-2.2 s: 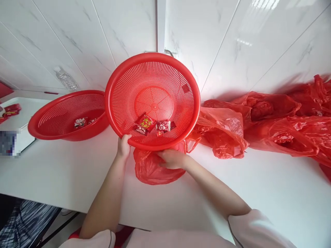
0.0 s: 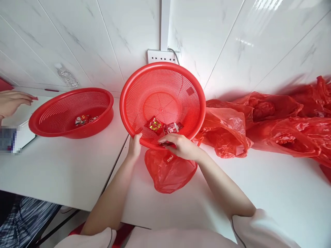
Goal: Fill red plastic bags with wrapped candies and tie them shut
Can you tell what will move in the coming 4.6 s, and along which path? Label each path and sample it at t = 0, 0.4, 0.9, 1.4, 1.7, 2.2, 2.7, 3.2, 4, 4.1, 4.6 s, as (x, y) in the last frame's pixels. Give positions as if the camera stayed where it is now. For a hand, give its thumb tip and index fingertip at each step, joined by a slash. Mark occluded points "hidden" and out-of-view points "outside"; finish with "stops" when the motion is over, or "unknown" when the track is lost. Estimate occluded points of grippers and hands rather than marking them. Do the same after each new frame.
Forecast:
red plastic colander basket: (162, 107) (156, 106) (170, 108) (182, 112) (157, 105) (155, 105) (178, 110) (170, 109) (168, 108) (168, 108) (171, 110)
dark red candy packet with white print: (167, 143) (182, 161) (172, 165) stops
red candy packet with yellow print: (155, 125) (153, 125) (161, 124) (175, 131) (186, 136) (166, 162) stops
red and white candy packet: (172, 128) (168, 126) (174, 131) (171, 128) (169, 127) (166, 126) (172, 134) (184, 119) (181, 144) (182, 160) (174, 171)
small dark wrapped candy: hidden hidden hidden hidden hidden (174, 122) (176, 127) (178, 133) (177, 134) (179, 132) (173, 134)
left hand: (141, 132)/(143, 128) (139, 132)/(140, 127) (151, 138)/(151, 133) (153, 139)/(154, 135) (142, 134)/(142, 129) (141, 134)/(142, 129) (152, 138)/(152, 137) (149, 136)/(148, 132) (148, 136)/(148, 132) (148, 136)/(148, 132) (146, 134)/(147, 129)
right hand: (168, 147)/(158, 143) (181, 161)/(172, 161) (172, 134)/(168, 125) (169, 133)/(172, 131) (184, 130)/(182, 131) (173, 138)/(170, 139) (177, 136)/(173, 130) (186, 117)/(184, 117) (184, 149)/(180, 143) (183, 159)/(179, 154) (177, 135)/(174, 133)

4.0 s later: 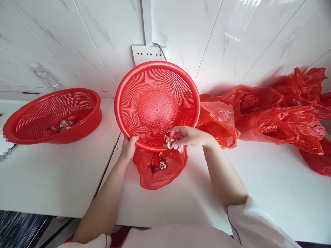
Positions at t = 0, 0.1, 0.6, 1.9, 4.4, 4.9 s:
red plastic colander basket: (157, 106) (157, 106) (160, 108) (136, 110) outside (4, 174)
red and white candy packet: (173, 142) (174, 158) (189, 165) stops
left hand: (138, 136)/(139, 132) (138, 136)/(139, 132) (136, 135)/(138, 130) (123, 129)/(122, 126) unknown
right hand: (174, 147)/(170, 141) (174, 157)/(170, 152) (169, 133)/(165, 132) (181, 129)/(178, 128) (98, 179)/(98, 160) (69, 172)/(76, 157)

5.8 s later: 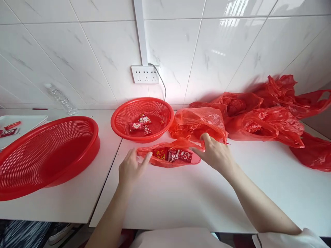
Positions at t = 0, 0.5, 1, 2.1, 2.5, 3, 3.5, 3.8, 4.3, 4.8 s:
red plastic bag: (170, 154) (169, 147) (163, 159) (173, 161) (167, 153) (171, 152) (172, 148) (176, 148) (172, 150) (174, 156)
red candy packet with yellow print: (161, 155) (161, 155) (161, 155) (173, 162) (160, 156) (164, 153) hidden hidden hidden hidden
red and white candy packet: (185, 156) (185, 156) (185, 156) (182, 152) (180, 151) hidden hidden hidden hidden hidden
left hand: (148, 153)/(142, 155) (138, 138)/(139, 128) (139, 153)/(133, 143) (161, 159)/(147, 148) (126, 156)/(127, 163) (158, 168)/(157, 147) (150, 143)/(157, 143) (157, 127)/(157, 139) (176, 145)/(178, 141) (176, 137)/(183, 146)
right hand: (192, 147)/(201, 142) (201, 131)/(198, 132) (194, 148)/(199, 154) (185, 152)/(188, 167) (204, 137)/(209, 148) (201, 150)/(195, 135) (194, 133)/(191, 130) (187, 125)/(184, 128) (170, 143)/(166, 145) (177, 137)/(173, 135)

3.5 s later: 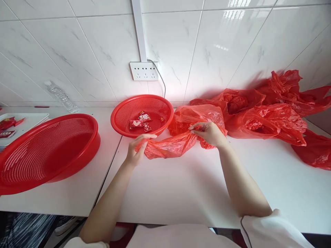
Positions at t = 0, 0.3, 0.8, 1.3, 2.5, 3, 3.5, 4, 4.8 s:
red plastic bag: (170, 145) (173, 145) (169, 146) (170, 152) (168, 152) (169, 149) (169, 153) (174, 155) (324, 149)
left hand: (147, 141)/(155, 141) (154, 125)/(154, 137) (174, 142)/(176, 138) (173, 135)/(180, 144) (160, 141)/(170, 140) (162, 138)/(166, 139) (154, 156)/(154, 157) (159, 156)/(159, 152) (160, 157)/(161, 157)
right hand: (192, 131)/(190, 128) (185, 123)/(182, 125) (167, 141)/(164, 143) (174, 134)/(170, 133) (170, 138)/(161, 137) (176, 137)/(175, 136) (189, 147)/(186, 149) (176, 163)/(170, 144) (269, 149)/(270, 145)

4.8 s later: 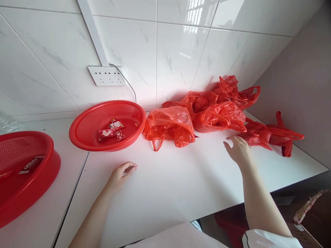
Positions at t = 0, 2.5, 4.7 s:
red plastic bag: hidden (160, 122) (130, 172)
right hand: (226, 142)/(226, 138) (174, 114)/(172, 122) (145, 155)/(136, 155)

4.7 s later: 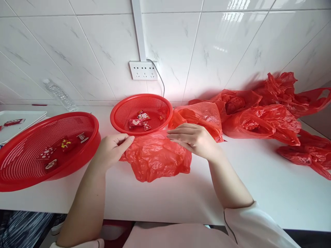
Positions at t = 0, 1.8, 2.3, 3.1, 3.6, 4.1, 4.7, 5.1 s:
red plastic colander basket: (142, 115) (142, 115) (142, 115) (142, 116) (148, 107) (161, 108) (150, 103) (160, 106)
red plastic bag: (157, 156) (151, 157) (147, 147) (159, 158) (160, 160) stops
red candy packet with white picture: (143, 116) (143, 116) (143, 116) (144, 115) (152, 116) (162, 130) (167, 160) (167, 160)
pink wrapped candy: (136, 122) (136, 122) (136, 122) (136, 121) (142, 125) (154, 138) (152, 133) (160, 131)

